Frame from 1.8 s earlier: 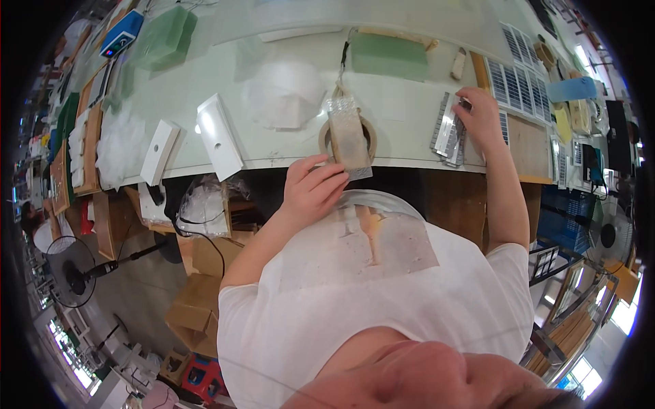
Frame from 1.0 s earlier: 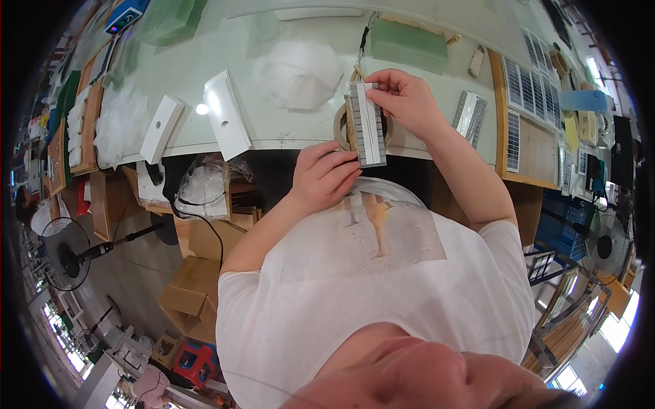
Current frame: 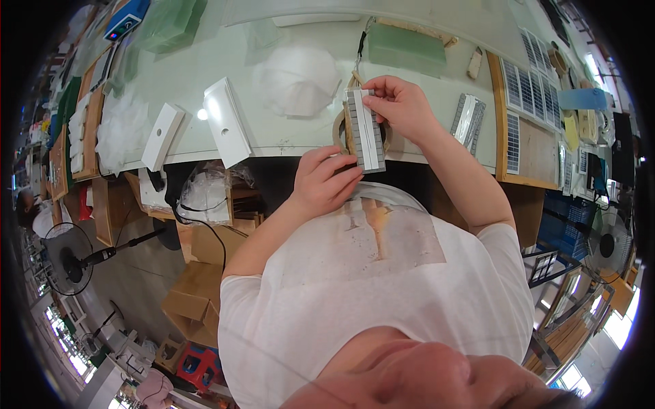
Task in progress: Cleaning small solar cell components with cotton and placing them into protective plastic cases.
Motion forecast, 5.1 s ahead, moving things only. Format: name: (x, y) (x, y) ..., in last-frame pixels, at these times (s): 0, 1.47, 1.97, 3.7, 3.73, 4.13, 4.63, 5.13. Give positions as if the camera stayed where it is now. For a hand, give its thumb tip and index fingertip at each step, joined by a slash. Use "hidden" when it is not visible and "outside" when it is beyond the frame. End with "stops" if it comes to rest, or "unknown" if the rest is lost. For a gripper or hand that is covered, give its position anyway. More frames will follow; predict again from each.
white backing sheet with hole: (226, 123) (226, 123) (226, 123) (246, 83) (272, 82) (337, 99) (389, 99) (365, 128)
right hand: (365, 101)/(363, 91) (380, 96)/(370, 92) (381, 96)/(372, 92) (385, 135)/(374, 123) (371, 144)/(357, 132) (348, 130)/(344, 135) (401, 135)/(395, 122) (385, 164)/(382, 142)

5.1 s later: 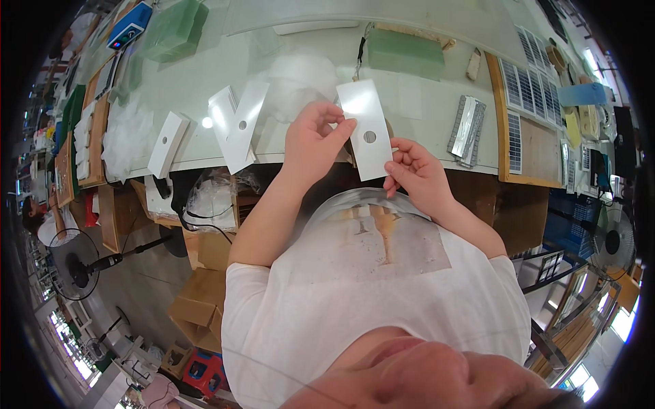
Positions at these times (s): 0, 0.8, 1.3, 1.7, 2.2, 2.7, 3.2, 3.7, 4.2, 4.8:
solar cell strip: hidden hidden hidden (361, 142) (357, 147) (353, 147) (393, 159) (524, 145) (520, 137) (520, 137)
left hand: (350, 122)/(340, 114) (355, 130)/(341, 115) (352, 130)/(351, 127) (331, 155)/(328, 135) (312, 154)/(319, 154) (315, 155)/(319, 153) (328, 163)/(328, 164) (345, 165)/(346, 154) (331, 167)/(329, 156) (293, 109)/(289, 99)
right hand: (388, 166)/(384, 144) (383, 170)/(389, 154) (388, 178)/(379, 168) (399, 144)/(402, 130) (407, 143)/(405, 132) (405, 144)/(403, 133) (414, 148)/(408, 145) (525, 170)/(526, 165) (456, 108)/(462, 95) (442, 58)/(443, 53)

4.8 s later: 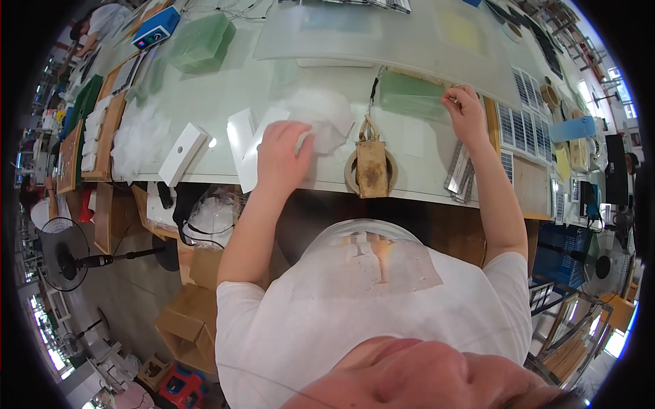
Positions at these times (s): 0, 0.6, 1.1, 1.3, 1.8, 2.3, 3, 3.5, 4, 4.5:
clear glass plate: (422, 103) (451, 104) (457, 104) (460, 104) (459, 102) (396, 163) (384, 161) (370, 159) stops
translucent film sheet: hidden hidden hidden hidden (311, 103) (317, 113) (318, 119) (297, 106) (290, 117) (344, 192)
left hand: (310, 139)/(307, 130) (321, 112)/(320, 110) (314, 111)/(309, 110) (305, 104)/(304, 102) (297, 96)/(300, 96) (307, 110)/(309, 111) (323, 138)/(309, 145) (281, 103)/(287, 107) (271, 119)/(285, 105) (330, 189)/(334, 186)
right hand: (444, 102)/(446, 97) (441, 104)/(443, 102) (442, 106)/(443, 103) (446, 105)/(446, 101) (445, 102)/(445, 97) (410, 167)/(407, 158) (361, 164)/(352, 150) (293, 291)/(245, 280) (334, 300)/(301, 292) (359, 204)/(361, 191)

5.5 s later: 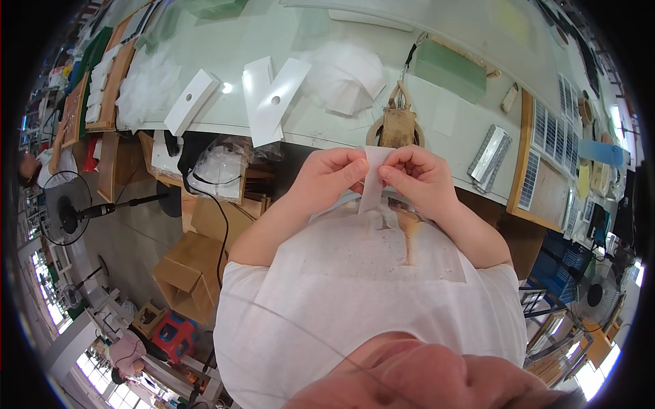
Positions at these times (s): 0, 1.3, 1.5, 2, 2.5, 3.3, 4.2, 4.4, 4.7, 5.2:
translucent film sheet: (374, 176) (383, 175) (389, 156) (419, 137) (408, 150) (401, 138) (399, 134) (403, 137) (397, 138) (397, 138)
left hand: (362, 161)/(374, 164) (374, 173)/(379, 173) (365, 162)/(368, 164) (385, 123)/(384, 117) (379, 116)/(388, 117) (385, 109)/(373, 110) (362, 108)/(354, 94) (369, 120)/(362, 106) (378, 170)/(381, 159) (383, 183)/(392, 175)
right hand: (384, 174)/(385, 169) (382, 182)/(382, 173) (406, 162)/(401, 157) (444, 144)/(432, 128) (419, 155)/(404, 147) (414, 159)/(424, 151) (421, 159)/(431, 151) (421, 168)/(425, 163) (470, 151)/(484, 135) (490, 141)/(501, 128)

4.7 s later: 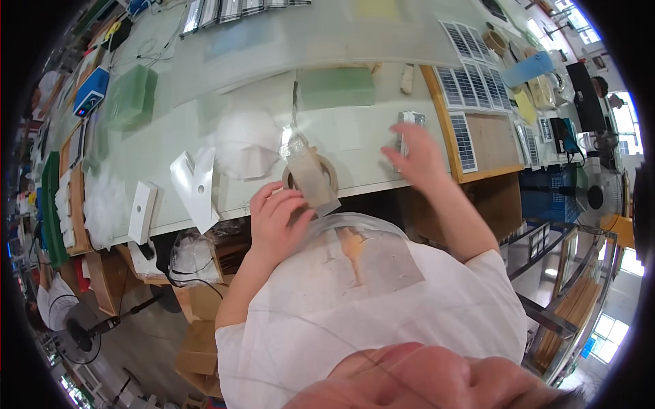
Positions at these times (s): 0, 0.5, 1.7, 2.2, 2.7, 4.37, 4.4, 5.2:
solar cell strip: (409, 133) (409, 141) (307, 177) stops
left hand: (306, 211)/(302, 202) (319, 219)/(320, 210) (311, 222)/(308, 217) (313, 222)/(311, 213) (313, 220)/(312, 213) (312, 220)/(312, 214) (312, 220)/(312, 214) (214, 193)/(191, 183)
right hand: (387, 150)/(394, 128) (407, 129)/(413, 110) (298, 150)/(297, 141) (297, 150)/(296, 142) (317, 124)/(313, 116) (319, 139)/(308, 138) (319, 139)/(308, 138) (359, 149)/(351, 148)

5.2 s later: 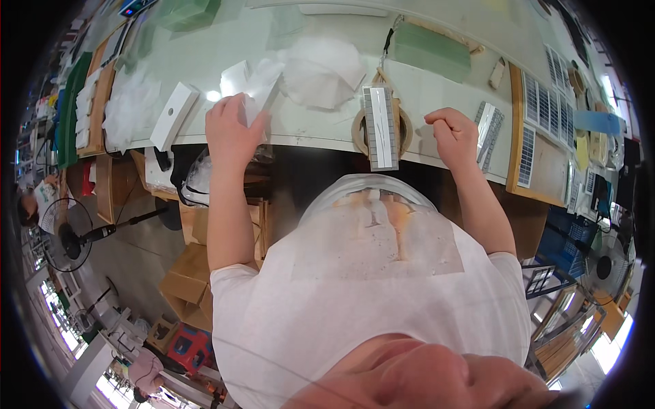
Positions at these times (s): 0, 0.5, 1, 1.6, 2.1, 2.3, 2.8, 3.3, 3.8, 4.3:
white backing sheet with hole: (256, 97) (255, 95) (208, 89) (391, 112) (386, 123) (383, 130) (382, 129) (385, 130) hidden hidden
left hand: (264, 114)/(241, 97) (258, 114)/(239, 102) (206, 104)/(205, 102) (356, 129)/(356, 97) (371, 112)/(359, 113) (371, 117)/(359, 121) (370, 121)/(356, 118) (364, 124)/(369, 113) (334, 133)/(331, 123) (328, 143)/(334, 141)
right hand: (437, 121)/(428, 117) (447, 141)/(428, 125) (443, 136)/(426, 128) (396, 119)/(381, 109) (401, 158)/(408, 142) (395, 164)/(408, 158) (394, 165)/(407, 162) (403, 177)/(396, 167) (422, 145)/(424, 133) (419, 135)/(420, 125)

